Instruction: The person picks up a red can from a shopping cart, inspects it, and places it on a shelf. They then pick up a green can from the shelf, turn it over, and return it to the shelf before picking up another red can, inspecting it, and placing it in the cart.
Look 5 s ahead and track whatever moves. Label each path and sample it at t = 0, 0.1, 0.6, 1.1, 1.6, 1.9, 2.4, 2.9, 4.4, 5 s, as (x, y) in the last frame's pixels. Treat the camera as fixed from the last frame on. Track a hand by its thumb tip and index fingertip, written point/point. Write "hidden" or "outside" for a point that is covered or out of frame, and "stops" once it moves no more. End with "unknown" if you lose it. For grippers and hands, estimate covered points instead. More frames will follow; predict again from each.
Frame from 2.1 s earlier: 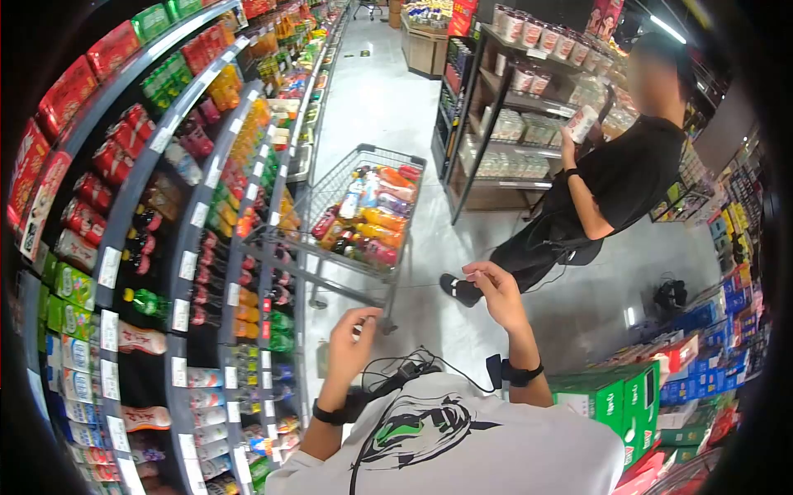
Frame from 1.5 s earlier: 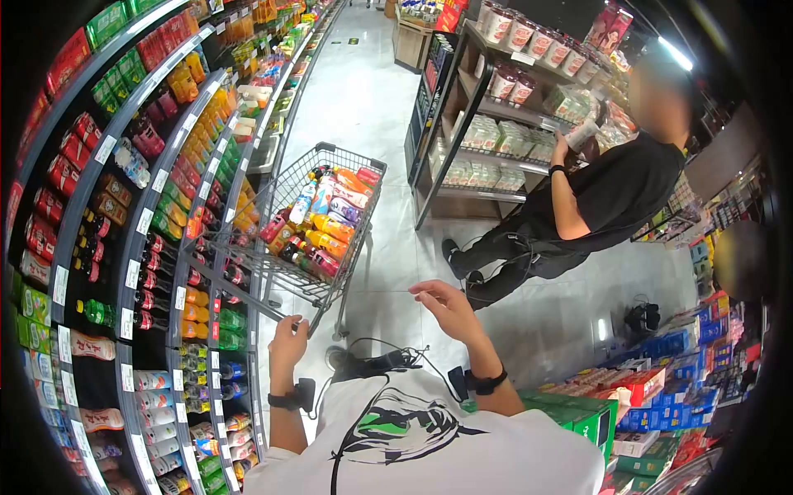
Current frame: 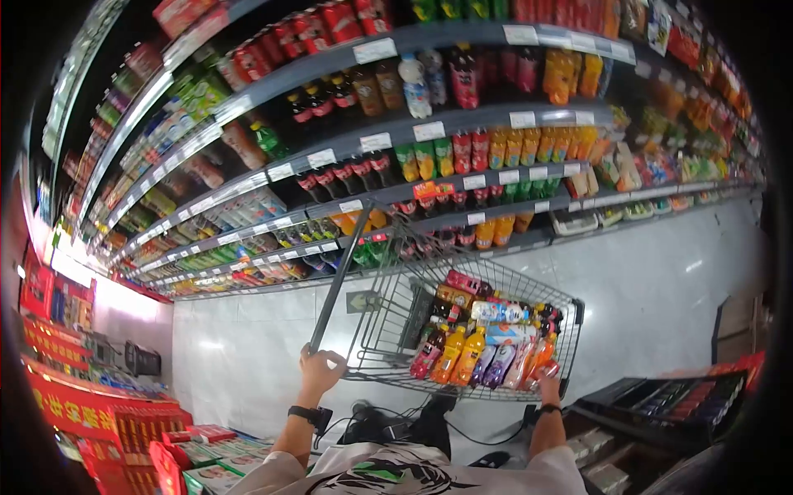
red soda can: (546, 370) (540, 372) (369, 397) (195, 418) (183, 379) (187, 350) (152, 304) (151, 285) (217, 231) (214, 223)
left hand: (343, 363)/(341, 362) (341, 360)/(340, 359) (324, 391)/(323, 371) (210, 439)/(199, 391) (199, 406)/(191, 359) (202, 379)/(200, 334) (163, 321)/(168, 286) (155, 284)/(171, 281) (234, 217)/(248, 244) (230, 210)/(241, 235)
right hand: (538, 369)/(538, 378) (534, 371)/(533, 377) (382, 403)/(389, 387) (212, 436)/(216, 410) (197, 404)/(198, 377) (202, 380)/(209, 351) (171, 340)/(176, 309) (160, 301)/(173, 295) (216, 242)/(222, 261) (217, 236)/(225, 248)

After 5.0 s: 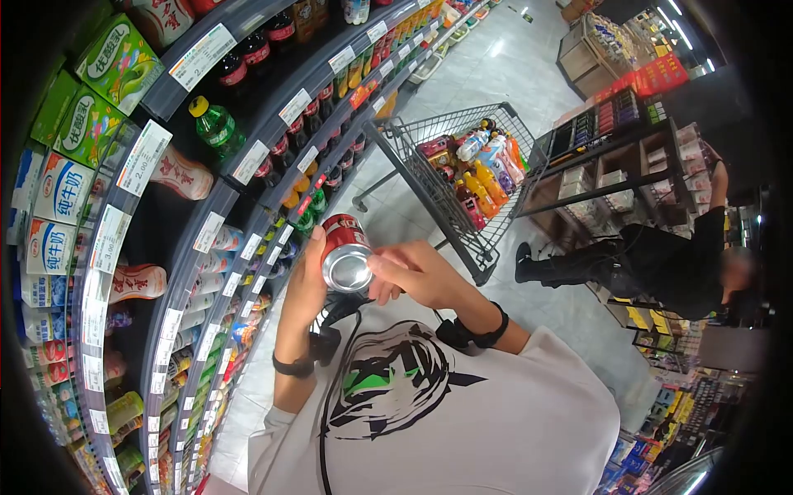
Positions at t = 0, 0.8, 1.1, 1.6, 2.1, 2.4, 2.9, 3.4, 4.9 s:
red soda can: (346, 252) (333, 260) (329, 262) (323, 270) (327, 265) (353, 269) (307, 268) (270, 275) outside
left hand: (312, 227)/(344, 246) (299, 235)/(335, 243) (293, 240)/(331, 248) (289, 248)/(326, 253) (307, 260)/(308, 237) (360, 313)/(316, 229) (352, 316)/(271, 236) (309, 312)/(223, 250) (202, 280)/(213, 268)
right hand: (371, 260)/(365, 274) (358, 262)/(357, 279) (352, 265)/(352, 283) (346, 274)/(349, 293) (346, 281)/(337, 277) (379, 247)/(339, 251) (353, 245)/(313, 271) (311, 271)/(292, 262) outside

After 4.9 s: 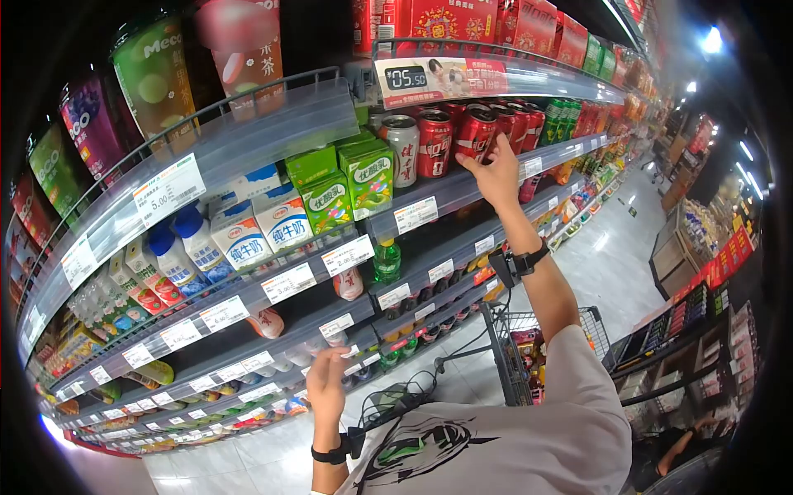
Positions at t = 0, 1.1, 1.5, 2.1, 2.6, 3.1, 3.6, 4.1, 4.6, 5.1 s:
red soda can: (476, 134) (461, 139) stops
metal shopping cart with drinks: (535, 353) (558, 380) (567, 403) (554, 426) (532, 446) (540, 460) (543, 471) (528, 485) (515, 493) (525, 488)
left hand: (337, 355)/(347, 352) (402, 422)/(408, 425) (429, 493)/(436, 491) outside outside outside outside outside outside outside
right hand: (461, 153)/(481, 128) (494, 412)/(511, 409) (500, 420)/(513, 414) (499, 433)/(523, 415) (486, 459)/(520, 436) (480, 472)/(506, 455) (467, 489)/(489, 467) outside/(483, 487) outside outside

